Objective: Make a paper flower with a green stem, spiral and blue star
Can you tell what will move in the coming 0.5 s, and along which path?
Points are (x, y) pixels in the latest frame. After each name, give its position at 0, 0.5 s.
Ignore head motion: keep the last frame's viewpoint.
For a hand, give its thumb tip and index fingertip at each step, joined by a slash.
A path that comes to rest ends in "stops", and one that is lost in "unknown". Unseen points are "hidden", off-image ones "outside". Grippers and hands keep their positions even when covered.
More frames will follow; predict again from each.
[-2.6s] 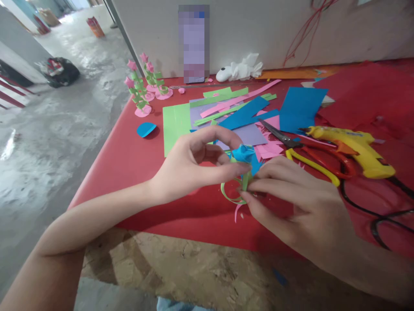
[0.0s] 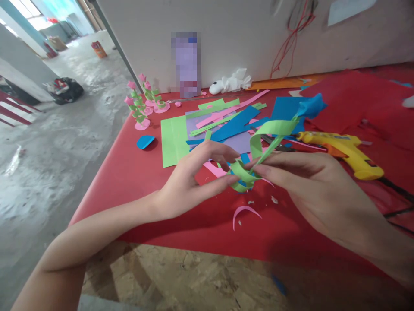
blue paper flower with green stem and spiral: (272, 145) (253, 159)
left hand: (238, 180)/(241, 163) (239, 174)/(241, 175)
right hand: (250, 168)/(241, 169) (240, 178)/(236, 186)

